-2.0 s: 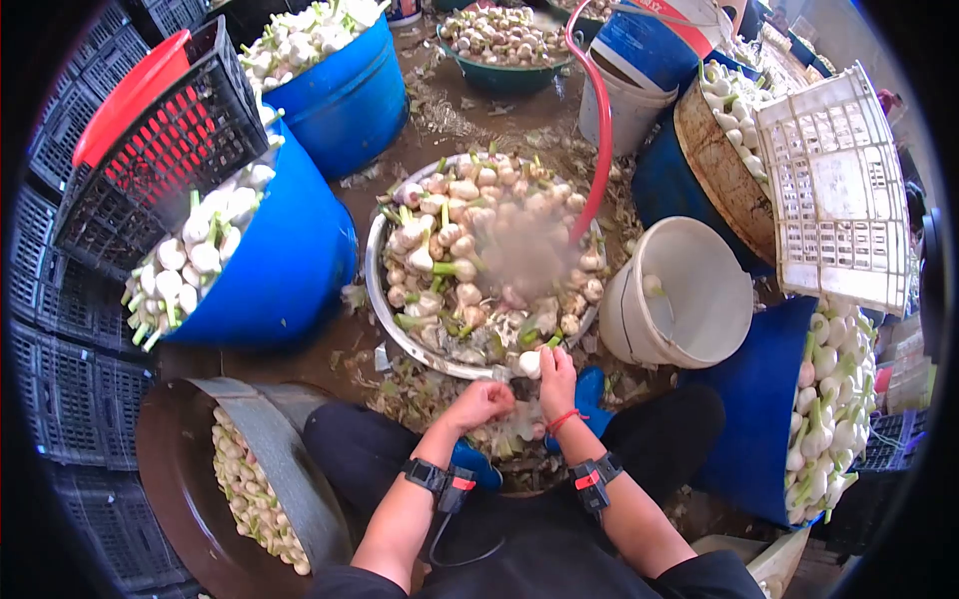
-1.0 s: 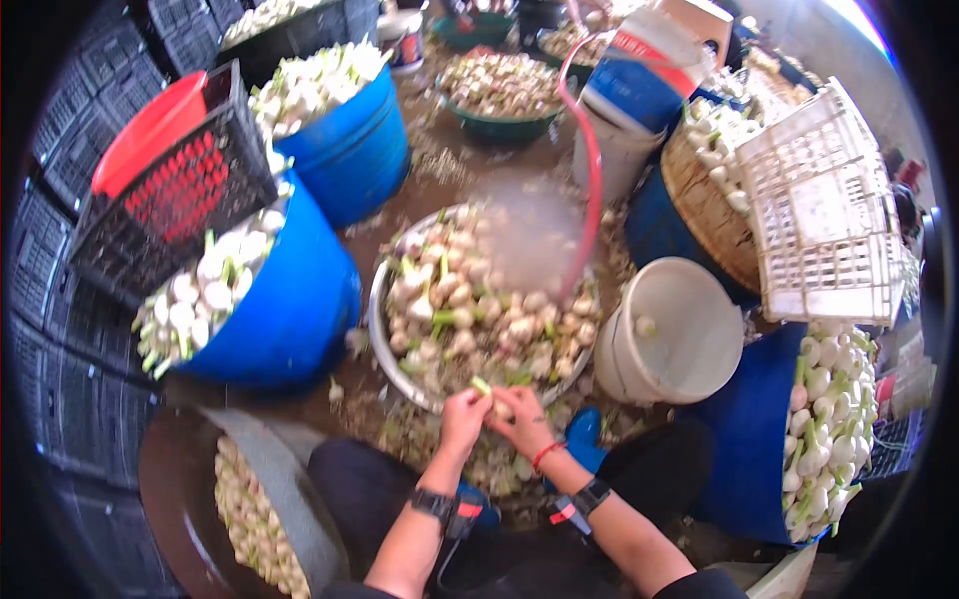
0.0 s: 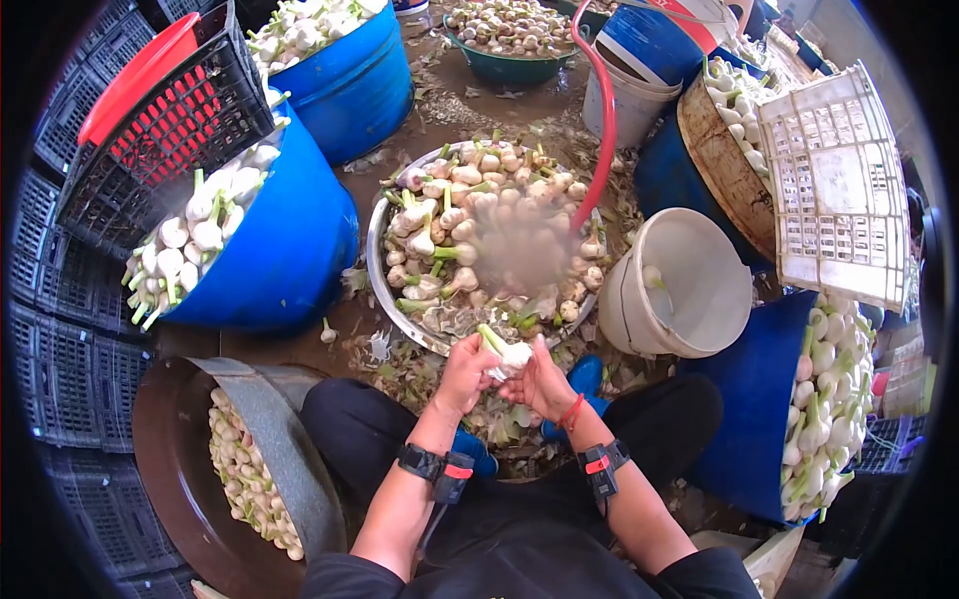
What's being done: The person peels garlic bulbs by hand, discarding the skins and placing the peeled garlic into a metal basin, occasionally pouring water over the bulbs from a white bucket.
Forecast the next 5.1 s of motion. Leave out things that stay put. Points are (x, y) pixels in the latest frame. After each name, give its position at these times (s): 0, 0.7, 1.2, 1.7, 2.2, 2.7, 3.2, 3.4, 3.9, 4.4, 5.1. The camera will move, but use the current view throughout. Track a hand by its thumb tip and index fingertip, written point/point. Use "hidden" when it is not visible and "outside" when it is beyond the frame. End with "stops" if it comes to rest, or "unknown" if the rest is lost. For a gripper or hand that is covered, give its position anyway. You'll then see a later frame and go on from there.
white garlic bulb: (328, 334) (328, 334) (328, 334) (328, 334) (328, 334) (330, 330) (364, 308) (369, 329) (394, 415) hidden hidden
garlic bulb with green stem: (512, 355) (539, 353) (543, 357) (526, 354) (484, 339) (465, 315) (483, 321) (464, 323) (390, 385) hidden hidden
garlic bulb with green stem: hidden hidden hidden hidden hidden hidden (472, 296) (467, 294) (510, 333) (473, 380) (501, 369)
left hand: (503, 363)/(508, 357) (522, 385)/(512, 381) (522, 388)/(522, 390) (512, 355)/(512, 353) (388, 292)/(385, 293) (341, 338)/(338, 332) (380, 302)/(372, 287) (452, 310)/(448, 278) (387, 396)/(375, 373) (458, 378)/(456, 371) (485, 364)/(485, 362)
right hand: (517, 354)/(500, 356) (554, 327)/(534, 329) (564, 324)/(543, 340) (530, 333)/(530, 338) (485, 328)/(484, 322) (470, 321)/(466, 304) (480, 286)/(470, 298) (476, 287)/(459, 290) (521, 318)/(510, 321) (467, 394)/(472, 359) (503, 369)/(492, 360)

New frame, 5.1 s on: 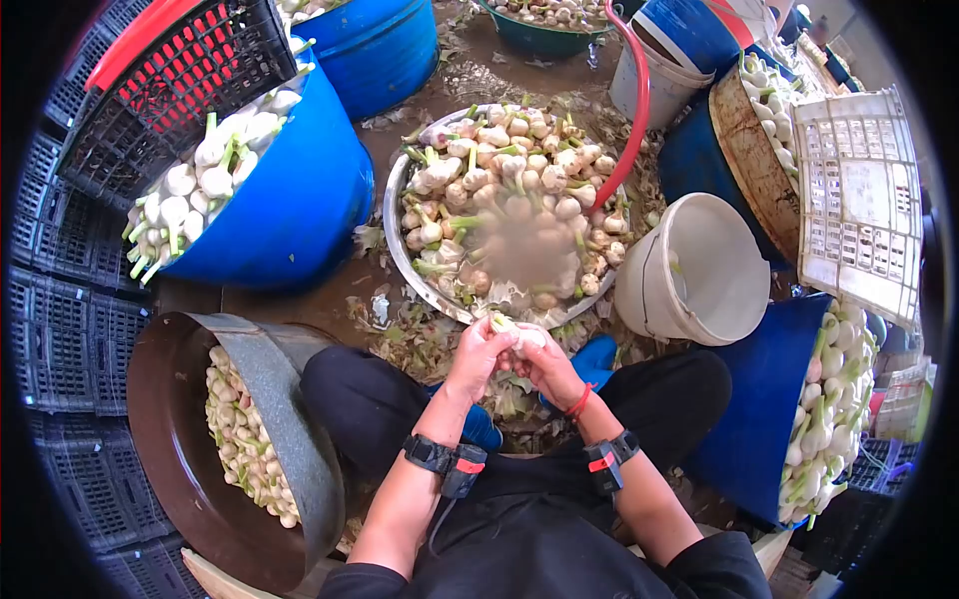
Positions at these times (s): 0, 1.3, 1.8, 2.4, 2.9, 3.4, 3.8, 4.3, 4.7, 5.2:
garlic bulb with green stem: (526, 337) (547, 336) hidden hidden hidden hidden hidden hidden hidden hidden
garlic bulb with green stem: hidden hidden hidden (518, 307) (544, 314) (533, 338) (534, 336) (553, 325) (543, 328) (566, 319)
left hand: (511, 331)/(510, 329) (530, 365)/(530, 359) (492, 288)/(490, 280) (516, 290)/(517, 297) (523, 312)/(527, 316) (527, 327)/(526, 324) (511, 318)/(507, 314) (526, 334)/(523, 321) (528, 337)/(526, 336) (554, 349)/(552, 345)
right hand: (528, 337)/(516, 327) (570, 308)/(553, 305) (457, 308)/(454, 290) (534, 320)/(545, 296) (538, 323)/(545, 304) (540, 323)/(528, 332) (542, 334)/(530, 328) (558, 311)/(548, 308) (548, 317)/(542, 312) (576, 306)/(570, 307)

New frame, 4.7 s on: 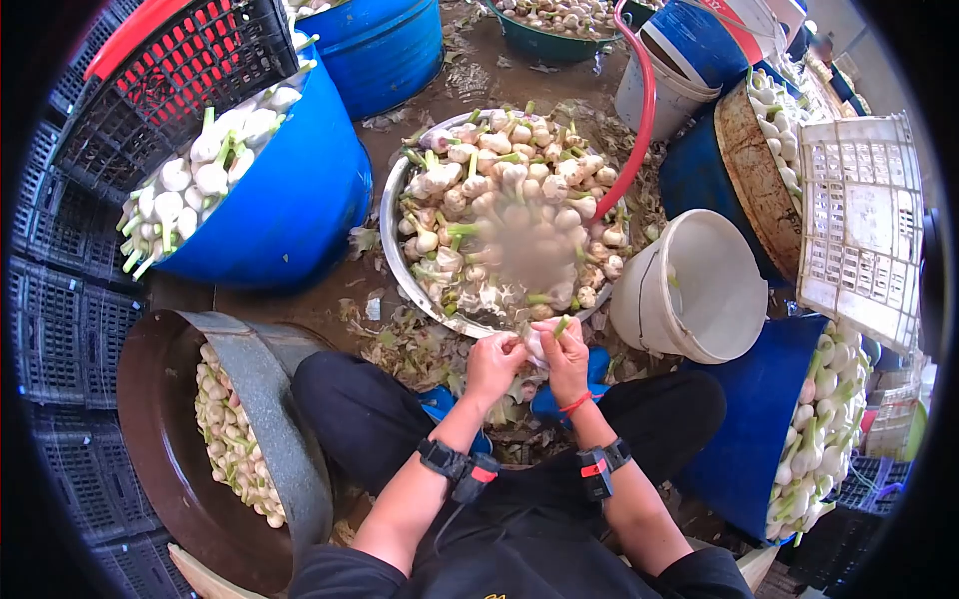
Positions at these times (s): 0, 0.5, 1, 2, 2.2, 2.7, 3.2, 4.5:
garlic bulb with green stem: (538, 343) (561, 333) (275, 424) hidden hidden hidden hidden hidden
garlic bulb with green stem: hidden hidden hidden (536, 333) (542, 343) (541, 338) (565, 330) hidden
left hand: (523, 351)/(520, 349) (549, 364)/(546, 360) (499, 313)/(482, 291) (516, 322)/(516, 315) (528, 334)/(522, 321) (524, 333)/(521, 325) (539, 375)/(542, 361) (510, 339)/(512, 338)
right hand: (543, 333)/(538, 327) (572, 321)/(566, 321) (301, 372)/(293, 377) (541, 335)/(535, 322) (554, 329)/(527, 339) (532, 352)/(541, 324) (579, 316)/(560, 299) (507, 384)/(528, 329)

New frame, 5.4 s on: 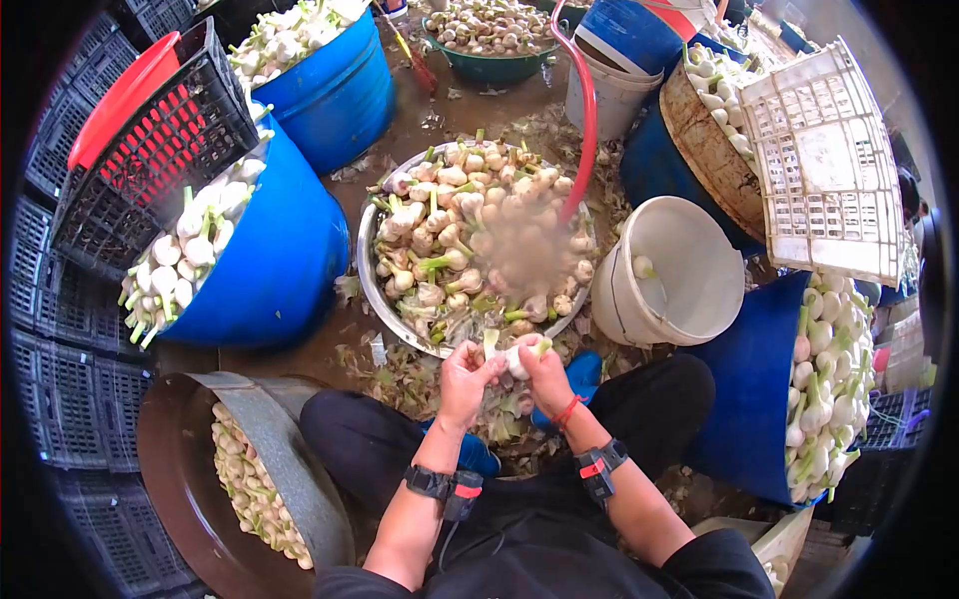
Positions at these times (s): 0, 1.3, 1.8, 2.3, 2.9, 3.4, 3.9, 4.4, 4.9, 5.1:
garlic bulb with green stem: hidden (484, 342) (503, 363) (504, 363) (511, 354) (510, 369) (533, 354) (311, 400) hidden hidden
left hand: (497, 354)/(488, 358) (481, 354)/(479, 343) (488, 352)/(492, 357) (489, 356)/(493, 350) (492, 352)/(493, 347) (480, 352)/(485, 345) (520, 394)/(520, 378) (465, 334)/(457, 327) (486, 328)/(485, 327) (490, 340)/(491, 331)
right hand: (518, 355)/(512, 341) (492, 356)/(492, 324) (491, 381)/(504, 338) (493, 382)/(504, 348) (527, 346)/(496, 362) (509, 372)/(499, 346) (550, 329)/(523, 333) (312, 393)/(299, 384) (488, 351)/(495, 320) (492, 365)/(499, 335)

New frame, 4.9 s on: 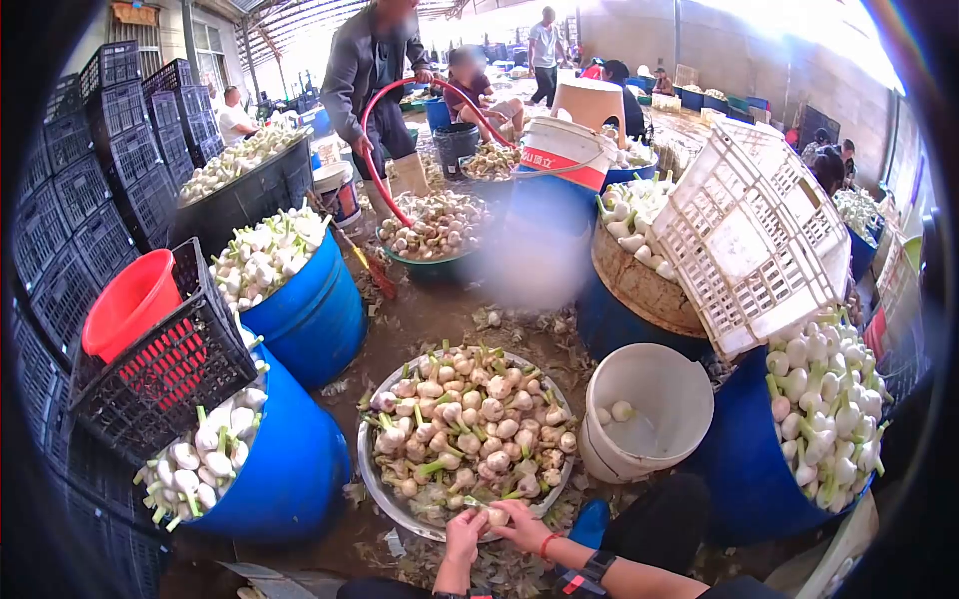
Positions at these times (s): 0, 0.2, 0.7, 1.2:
garlic bulb with green stem: (494, 517) (501, 525) (505, 530) (512, 541)
left hand: (486, 512)/(486, 511) (491, 521)/(492, 514) (490, 527)/(489, 526) (497, 539)/(497, 533)
right hand: (492, 530)/(493, 505) (498, 540)/(498, 516) (508, 534)/(506, 522) (509, 535)/(510, 533)

